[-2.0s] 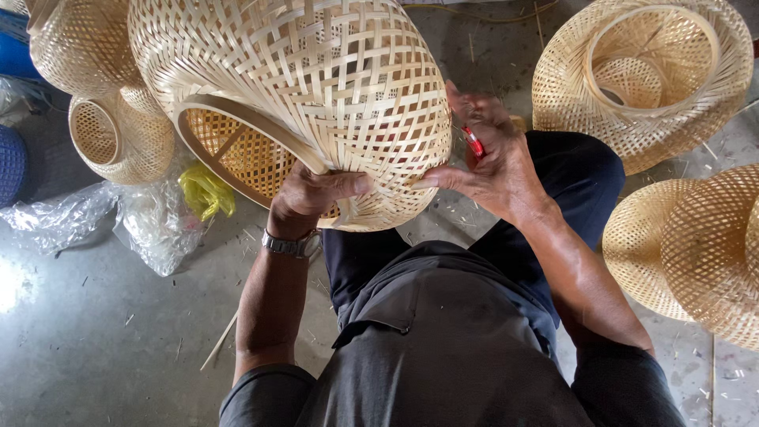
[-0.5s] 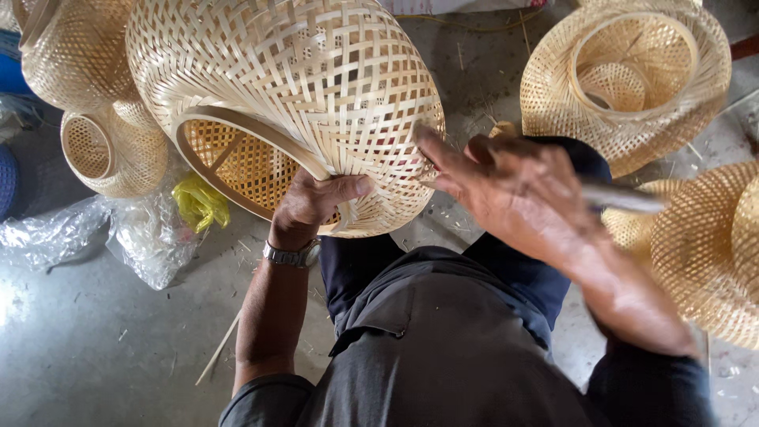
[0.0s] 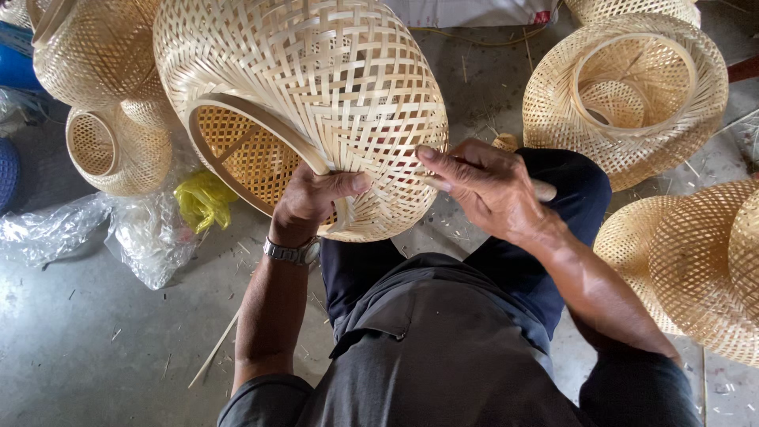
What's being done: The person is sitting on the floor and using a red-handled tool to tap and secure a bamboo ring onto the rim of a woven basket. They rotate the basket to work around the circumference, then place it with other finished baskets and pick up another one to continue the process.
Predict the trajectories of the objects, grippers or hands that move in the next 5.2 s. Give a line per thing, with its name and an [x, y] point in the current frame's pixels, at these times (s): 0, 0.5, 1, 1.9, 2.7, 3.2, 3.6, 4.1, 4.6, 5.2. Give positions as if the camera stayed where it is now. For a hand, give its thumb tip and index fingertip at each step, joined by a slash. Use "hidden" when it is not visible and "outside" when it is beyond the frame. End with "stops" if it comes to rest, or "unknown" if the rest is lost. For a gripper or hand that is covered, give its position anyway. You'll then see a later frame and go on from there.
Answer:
round woven bamboo basket: [301, 113] [301, 113] [312, 109] [314, 115] [347, 108] [356, 73] [365, 63] [341, 29] [313, 18] [326, 24]
knife with red-wrapped handle: [504, 184] [519, 115] [497, 146] [451, 147] [498, 110] [510, 113] [502, 135] [500, 132] [477, 158] [470, 165]
left hand: [364, 183]/[368, 146] [346, 179]/[354, 172] [367, 150]/[360, 137] [365, 139]/[377, 123] [302, 94]/[342, 82] [336, 38]/[345, 22] [350, 23]/outside [358, 33]/outside [401, 78]/[389, 29] [430, 103]/[414, 47]
right hand: [433, 185]/[423, 155] [489, 114]/[489, 87] [449, 145]/[457, 118] [423, 172]/[413, 138] [453, 126]/[471, 47] [463, 135]/[494, 44] [449, 142]/[511, 54] [466, 124]/[487, 59] [491, 118]/[467, 97] [488, 129]/[463, 132]

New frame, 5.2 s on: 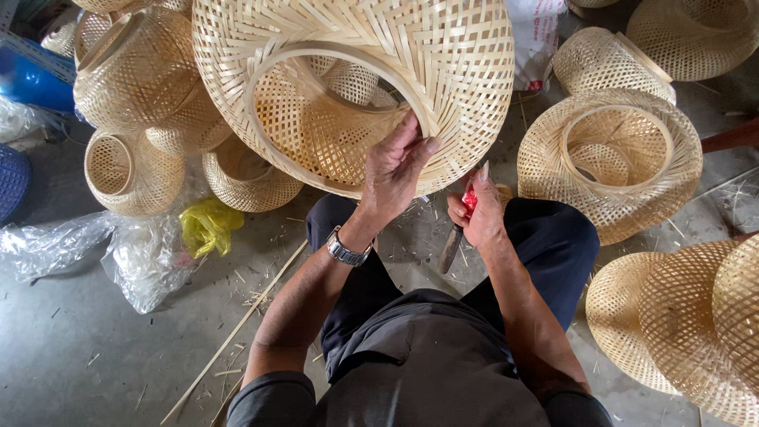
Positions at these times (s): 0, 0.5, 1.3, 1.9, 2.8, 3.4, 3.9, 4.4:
round woven bamboo basket: [352, 71] [399, 87] [424, 121] [408, 123] [383, 109] [415, 132] [447, 144] [400, 140]
knife with red-wrapped handle: [468, 203] [493, 225] [525, 187] [554, 161] [528, 183] [521, 207] [501, 230] [483, 250]
left hand: [436, 145]/[426, 97] [368, 119]/[390, 115] [300, 138]/[321, 118] [284, 151]/[302, 131] [278, 176]/[293, 155] [282, 177]/[311, 156] [326, 180]/[359, 167] [308, 177]/[342, 162]
right hand: [486, 172]/[463, 173] [495, 196]/[474, 197] [550, 155]/[529, 168] [537, 141]/[534, 156] [508, 190]/[514, 154] [523, 206]/[518, 203] [531, 209]/[499, 189] [486, 222]/[475, 236]

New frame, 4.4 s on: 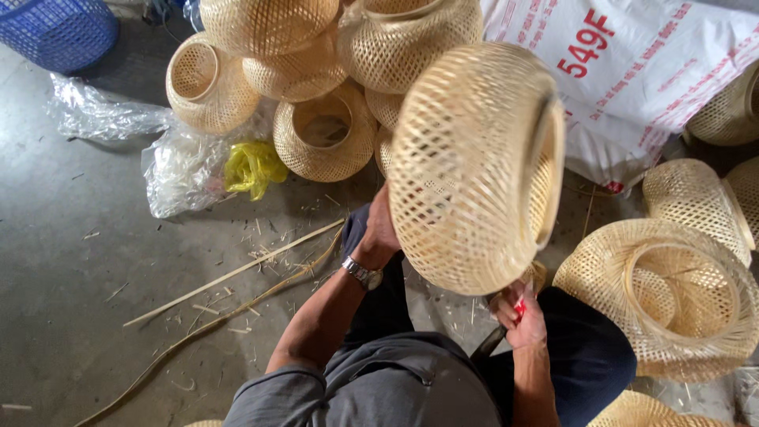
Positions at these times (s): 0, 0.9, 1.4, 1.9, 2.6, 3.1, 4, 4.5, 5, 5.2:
round woven bamboo basket: [477, 168] [398, 27] stops
knife with red-wrapped handle: [518, 310] [488, 307] [471, 296] [480, 286] [592, 228] [637, 287] outside outside outside [688, 242]
round woven bamboo basket: outside outside outside outside outside outside outside outside outside [628, 145]
left hand: [400, 169]/[439, 170] [388, 108]/[432, 53] [425, 367]/[540, 319] [426, 403]/[519, 361] [425, 211]/[431, 170] [416, 215]/[414, 191] [401, 219]/[395, 200] [408, 216]/[404, 195] [491, 177]/[500, 167] [465, 137]/[500, 138]
right hand: [533, 285]/[516, 293] [487, 282]/[477, 281] [464, 284]/[457, 278] [466, 281]/[465, 272] [569, 222]/[571, 209] [610, 284]/[658, 263] outside outside [742, 265]/[757, 270] [631, 224]/[644, 223]

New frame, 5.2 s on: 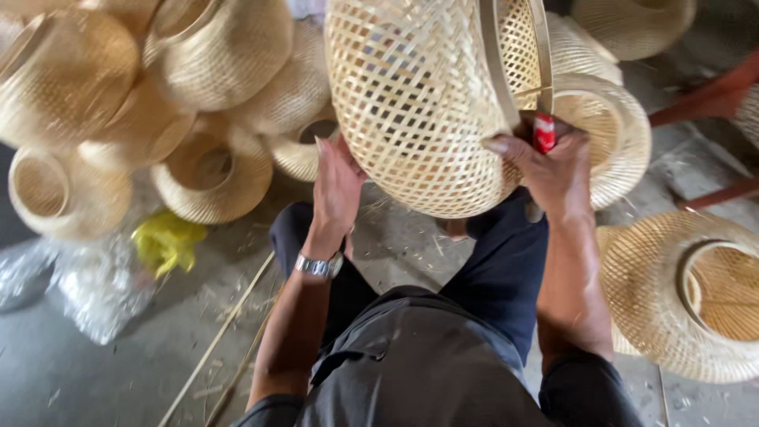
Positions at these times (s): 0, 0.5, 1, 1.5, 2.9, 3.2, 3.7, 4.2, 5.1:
knife with red-wrapped handle: [543, 134] [487, 173] [516, 153] [464, 174] [430, 191] [451, 207] [451, 203] [436, 212] [404, 185]
round woven bamboo basket: [436, 89] [420, 105] [419, 115] [318, 123] [252, 167] [241, 167] [242, 167] [242, 172] [256, 173]
left hand: [320, 142]/[358, 120] [304, 131]/[325, 107] [334, 125]/[354, 107] [325, 146]/[324, 115] [325, 147]/[325, 145] [295, 138]/[292, 133] [262, 138]/[264, 130] [306, 162]/[312, 173] [348, 179]/[345, 175]
right hand: [495, 142]/[505, 135] [438, 172]/[451, 163] [500, 150]/[490, 149] [443, 167]/[449, 151] [436, 147]/[411, 143] [460, 172]/[435, 172] [454, 174]/[432, 169] [430, 195]/[420, 166] [387, 199]/[412, 135]

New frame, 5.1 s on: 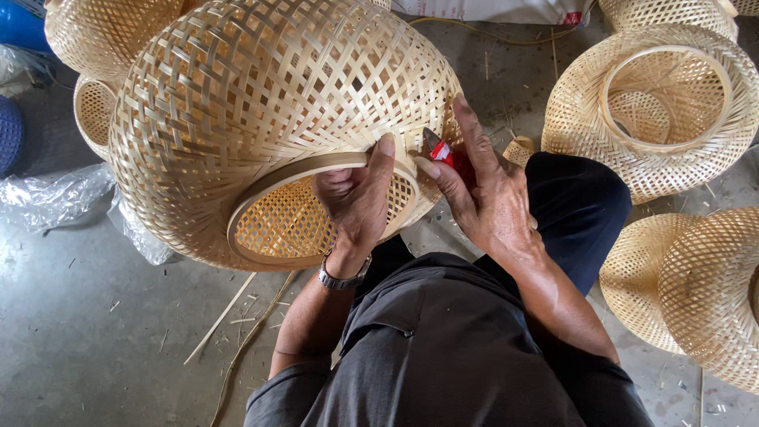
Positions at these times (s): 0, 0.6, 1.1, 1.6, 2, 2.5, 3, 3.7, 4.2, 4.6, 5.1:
knife with red-wrapped handle: [448, 157] [435, 156] [440, 159] [446, 157] [436, 149] [413, 154] [413, 156] [413, 167] [402, 138] [493, 154] [506, 122]
round woven bamboo basket: [287, 130] [287, 132] [287, 135] [281, 132] [278, 126] [275, 127] [273, 132] [271, 134] [270, 134] [263, 133] [255, 133]
left hand: [386, 145]/[383, 140] [387, 144]/[385, 150] [387, 144]/[384, 139] [375, 137]/[377, 139] [361, 130]/[364, 154] [357, 127]/[358, 146] [363, 127]/[368, 133] [362, 126]/[367, 132] [363, 123]/[372, 130] [350, 116]/[358, 137] [305, 110]/[302, 114]
right hand: [426, 171]/[465, 99] [421, 164]/[434, 113] [422, 168]/[431, 124] [419, 161]/[424, 123] [400, 167]/[405, 123] [400, 165]/[425, 94] [395, 165]/[413, 103] [394, 171]/[401, 112] [391, 149]/[399, 101] [445, 113]/[440, 84] [482, 102]/[489, 94]

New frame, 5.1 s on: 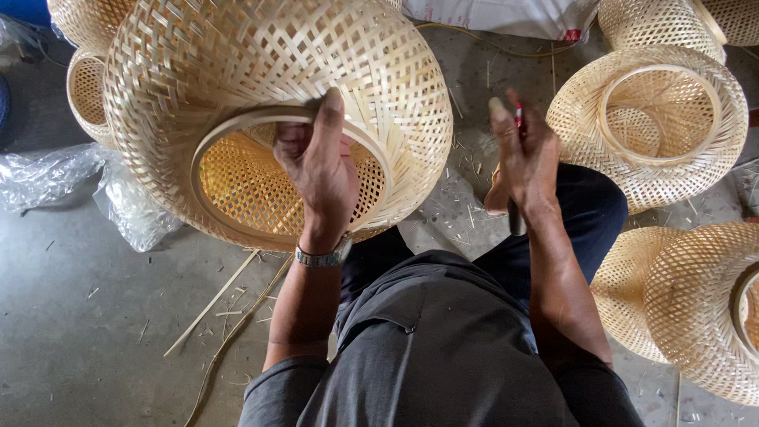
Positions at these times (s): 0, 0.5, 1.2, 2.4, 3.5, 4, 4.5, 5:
knife with red-wrapped handle: [518, 130] [498, 139] [457, 160] [495, 127] [481, 194] [479, 204] [486, 173] [478, 169]
round woven bamboo basket: [277, 119] [294, 114] [296, 117] [300, 116] [314, 112] [311, 129] stops
left hand: [329, 101]/[326, 104] [360, 117]/[364, 133] [366, 124]/[363, 109] [361, 111]/[365, 96] [416, 152]/[393, 87] [422, 161]/[397, 113] [439, 163]/[417, 111] [443, 168]/[417, 117]
right hand: [497, 109]/[503, 102] [445, 142]/[448, 109] [416, 181]/[410, 131] [477, 103]/[483, 78] [467, 178]/[451, 168] [484, 192]/[469, 181] [476, 183]/[498, 156] [471, 182]/[492, 153]

